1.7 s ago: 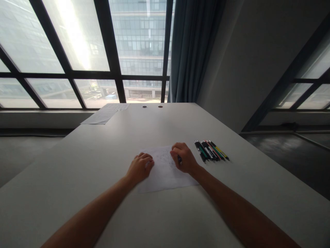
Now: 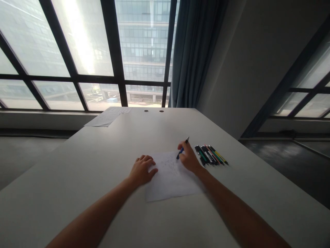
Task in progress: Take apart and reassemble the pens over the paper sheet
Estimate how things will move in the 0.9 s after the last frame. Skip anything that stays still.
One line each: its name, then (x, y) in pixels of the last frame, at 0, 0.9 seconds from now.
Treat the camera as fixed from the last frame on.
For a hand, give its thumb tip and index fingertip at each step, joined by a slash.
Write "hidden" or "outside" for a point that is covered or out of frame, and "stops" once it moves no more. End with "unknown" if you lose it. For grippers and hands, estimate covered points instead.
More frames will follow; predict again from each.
white paper sheet with scribbles: (172, 175) (168, 167)
left hand: (156, 169)/(155, 166) (149, 158)/(149, 155)
right hand: (182, 154)/(178, 149) (216, 145)/(215, 140)

